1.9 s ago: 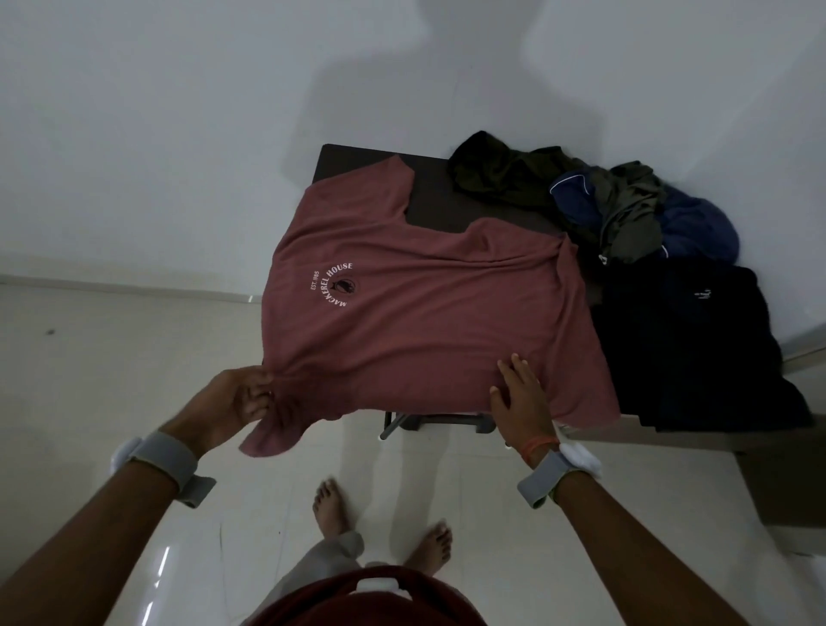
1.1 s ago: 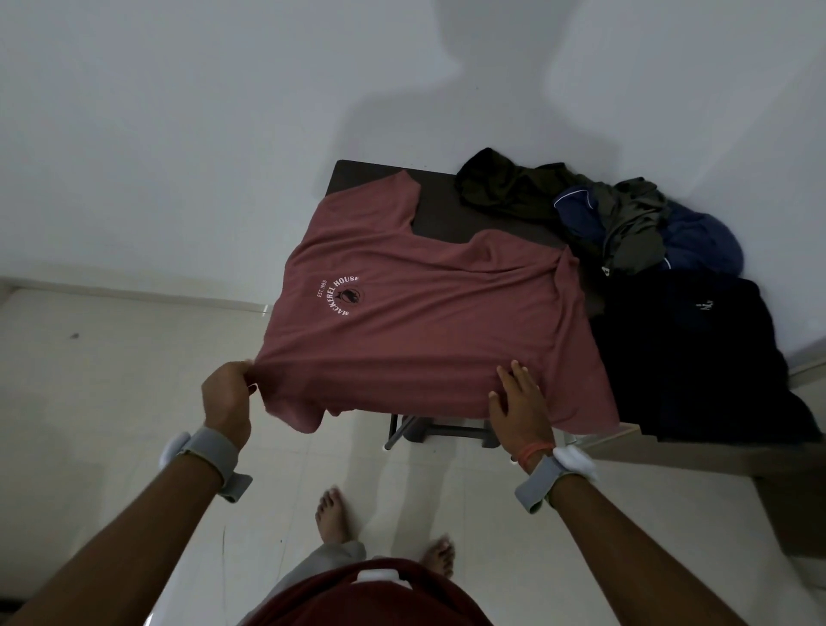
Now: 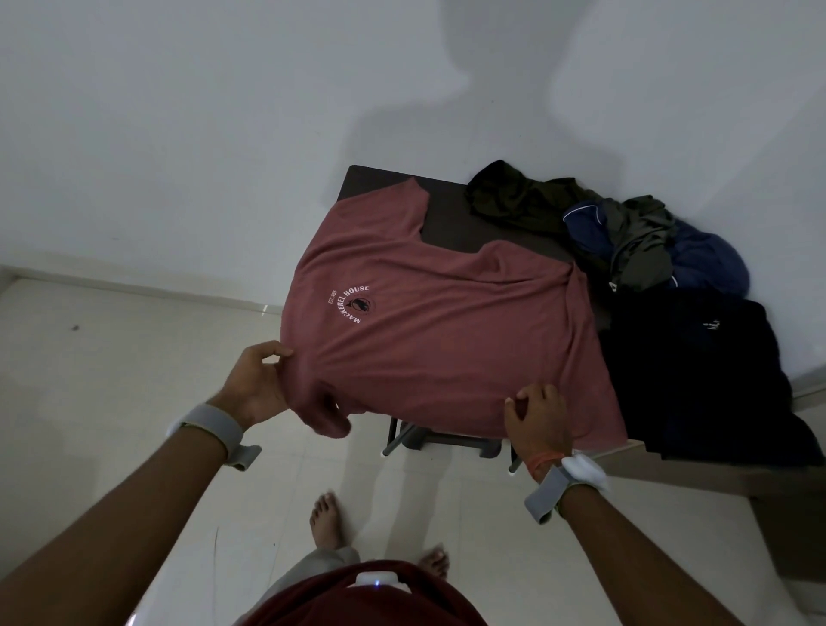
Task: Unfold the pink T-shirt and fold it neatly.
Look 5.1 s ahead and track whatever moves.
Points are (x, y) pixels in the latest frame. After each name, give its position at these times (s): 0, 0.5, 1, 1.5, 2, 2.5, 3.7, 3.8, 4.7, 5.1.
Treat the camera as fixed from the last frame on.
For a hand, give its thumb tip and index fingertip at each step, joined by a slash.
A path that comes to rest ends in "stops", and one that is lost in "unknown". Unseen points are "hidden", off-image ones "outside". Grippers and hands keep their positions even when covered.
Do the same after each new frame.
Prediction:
pink T-shirt: (445, 338) (441, 341) (441, 342) (439, 340) (427, 336) (435, 343) (442, 345) (442, 343) (445, 341) (437, 333)
left hand: (298, 358)/(314, 355) (286, 360)/(302, 355) (251, 369)/(255, 377) (283, 358)/(284, 359) (248, 356)/(259, 367) (277, 356)/(287, 362) (287, 366)/(286, 365) (294, 366)/(293, 362) (362, 355)/(335, 336) (387, 301)/(366, 281)
right hand: (510, 405)/(521, 407) (512, 405)/(522, 405) (512, 407)/(522, 405) (516, 408)/(535, 395) (556, 415)/(565, 424) (545, 416)/(573, 407) (586, 419)/(591, 418) (574, 411)/(580, 403) (556, 386)/(581, 371) (553, 342)/(581, 332)

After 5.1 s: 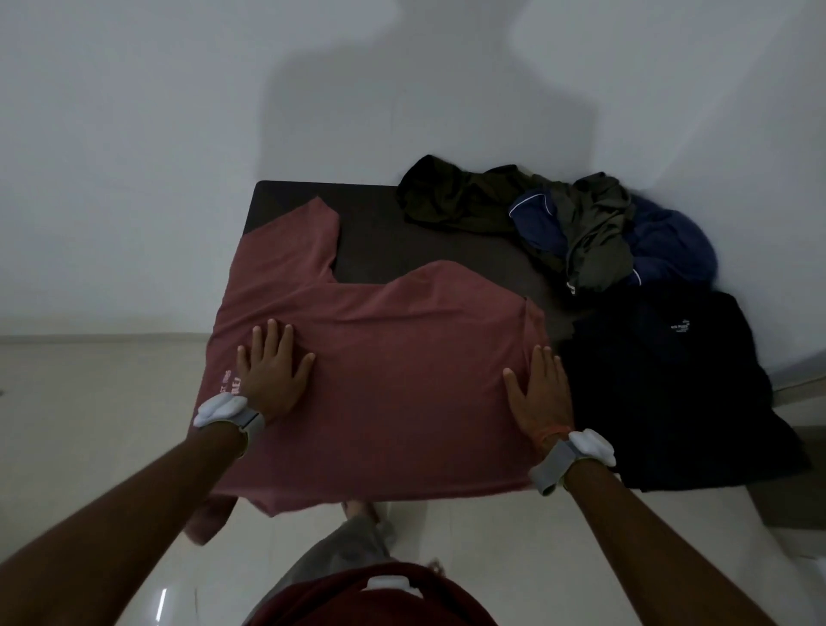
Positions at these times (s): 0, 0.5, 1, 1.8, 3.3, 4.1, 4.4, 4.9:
pink T-shirt: (377, 381) (373, 375) (389, 374) (395, 356) (374, 355) (377, 363) (374, 359) (376, 347)
left hand: (311, 354)/(287, 329) (334, 301)/(326, 294) (415, 286)/(392, 297) (438, 252)/(433, 249) (393, 277)/(384, 274) (429, 311)/(436, 293) (464, 344)/(472, 330) (518, 418)/(535, 384)
right hand: (509, 371)/(541, 351) (516, 313)/(547, 311) (503, 288)/(504, 281) (545, 288)/(551, 276) (548, 360)/(559, 369) (528, 373)/(547, 386) (545, 416)/(583, 429) (554, 435)/(556, 433)

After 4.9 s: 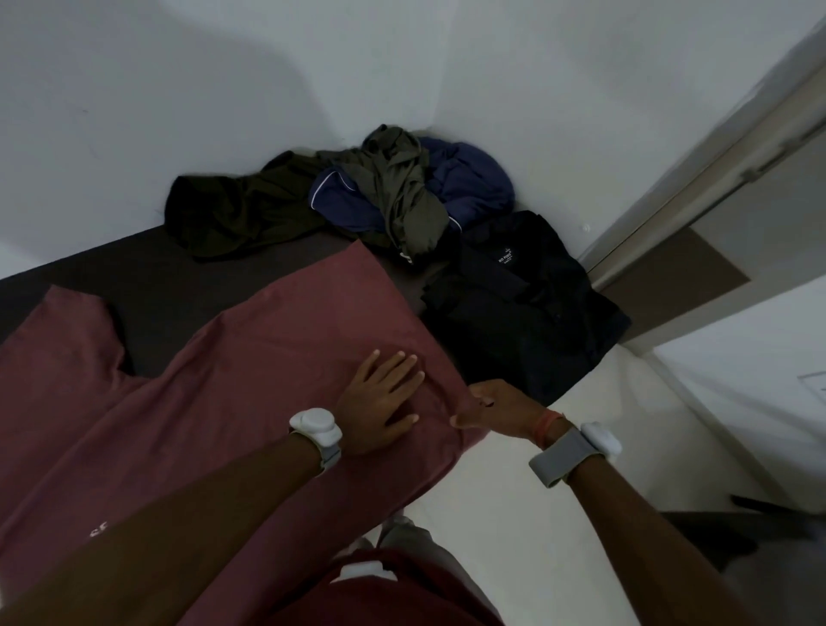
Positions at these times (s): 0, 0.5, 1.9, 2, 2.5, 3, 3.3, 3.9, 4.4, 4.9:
pink T-shirt: (232, 436) (232, 437) (235, 443) (238, 439) (245, 433) (247, 420) (253, 427) (259, 435) stops
left hand: (415, 415)/(415, 372) (399, 412)/(388, 366) (368, 412)/(358, 372) (356, 395)/(341, 361) (351, 345)/(334, 320) (352, 334)/(342, 301) (340, 329)/(330, 295) (148, 385)/(157, 367) (44, 369)/(41, 370) (24, 410)/outside
right hand: (450, 418)/(451, 412) (466, 412)/(475, 412) (408, 396)/(419, 359) (412, 393)/(423, 357) (381, 353)/(386, 323) (364, 313)/(376, 284) (360, 307)/(375, 280) (308, 324)/(312, 293) (306, 305)/(310, 275) (307, 306)/(313, 277)

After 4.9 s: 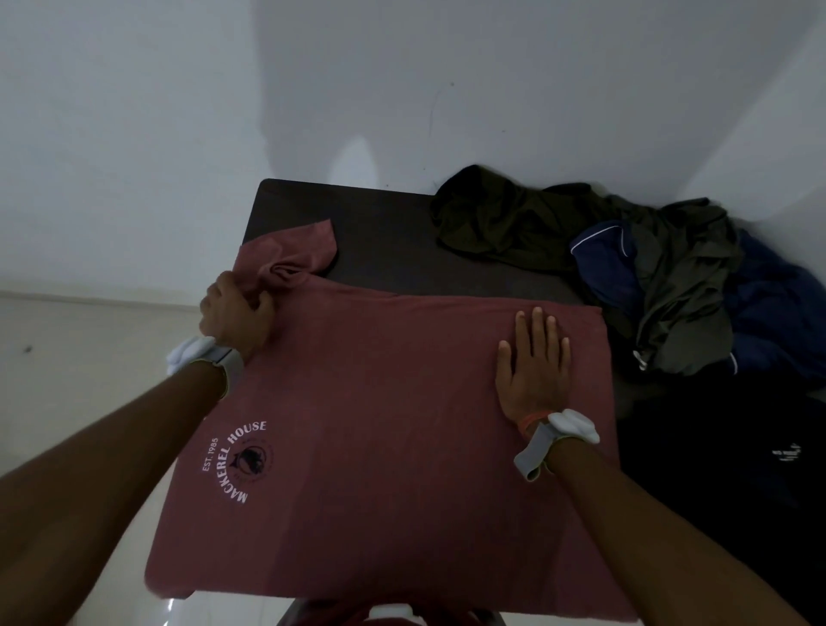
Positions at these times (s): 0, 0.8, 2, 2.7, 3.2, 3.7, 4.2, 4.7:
pink T-shirt: (394, 432) (398, 430) (402, 413) (401, 410) (402, 412) (402, 435) (400, 438) (399, 451)
left hand: (265, 296)/(237, 289) (195, 260)/(195, 266) (317, 294)/(309, 265) (329, 347)/(312, 312) (324, 432)/(309, 390) (304, 580)/(283, 525) (303, 611)/(302, 605) (244, 611)/(259, 591)
right hand: (508, 346)/(527, 318) (511, 345)/(530, 318) (514, 326)/(538, 299) (548, 374)/(581, 355) (542, 471)/(573, 446) (542, 589)/(562, 556) outside outside/(539, 611)

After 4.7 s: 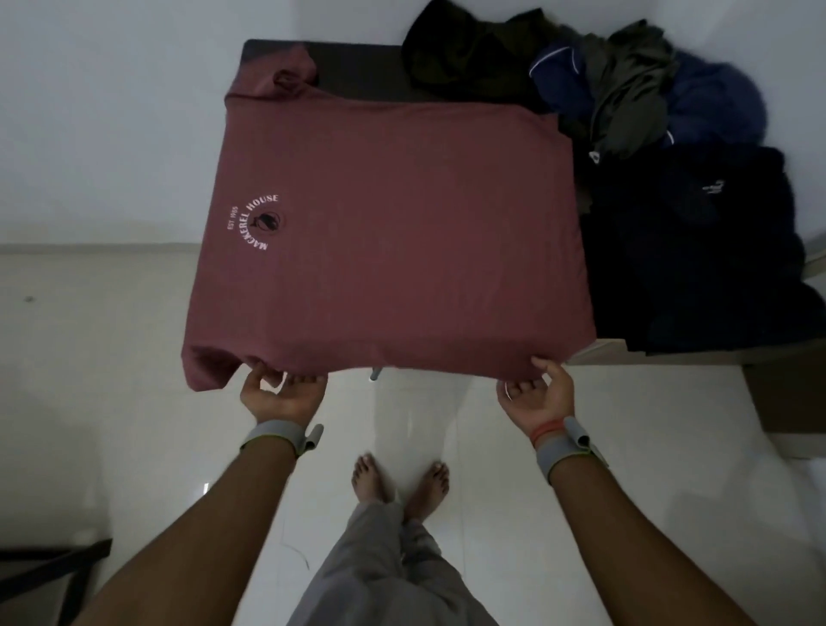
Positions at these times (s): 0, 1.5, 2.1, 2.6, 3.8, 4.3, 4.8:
pink T-shirt: (391, 230) (395, 209) (393, 209) (393, 207) (393, 203) (397, 216) (398, 219)
left hand: (272, 360)/(283, 352) (188, 200)/(198, 212) (259, 236)/(267, 218) (251, 233)/(246, 229) (261, 304)/(265, 277) (254, 324)/(254, 319) (221, 297)/(213, 280)
right hand: (525, 361)/(522, 357) (592, 244)/(580, 250) (545, 247)/(571, 228) (557, 225)/(555, 227) (540, 314)/(531, 291) (573, 321)/(562, 318) (503, 318)/(497, 319)

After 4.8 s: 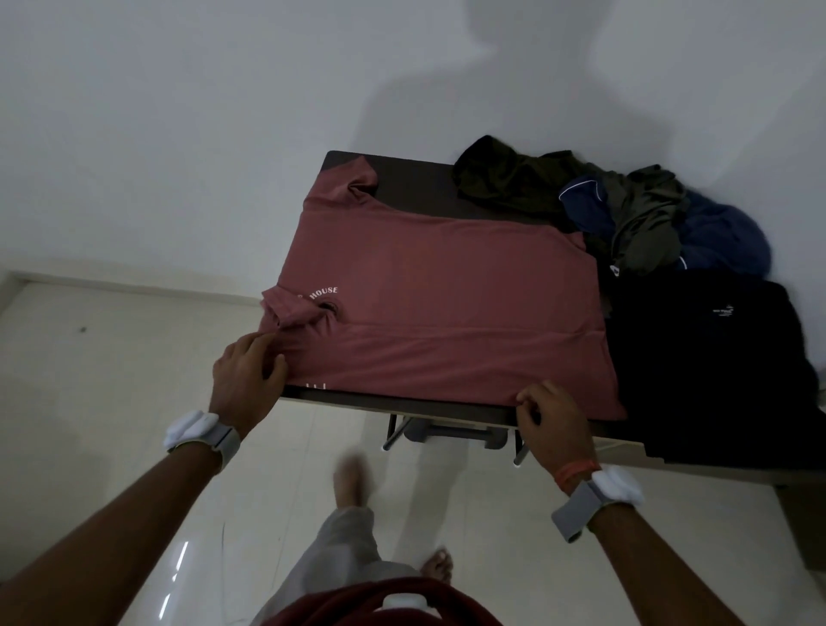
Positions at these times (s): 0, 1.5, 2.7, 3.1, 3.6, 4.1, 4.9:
pink T-shirt: (439, 307) (415, 302) (425, 314) (432, 324) (435, 321) (429, 330) (432, 336)
left hand: (279, 358)/(273, 341) (260, 259)/(255, 276) (358, 237)/(360, 230) (349, 213)/(364, 196) (340, 213)/(338, 211) (276, 262)/(280, 251) (303, 287)/(286, 279)
right hand: (527, 407)/(522, 408) (317, 282)/(325, 278) (493, 259)/(501, 249) (547, 243)/(554, 239) (552, 242)/(560, 238) (568, 295)/(567, 289) (577, 333)/(584, 325)

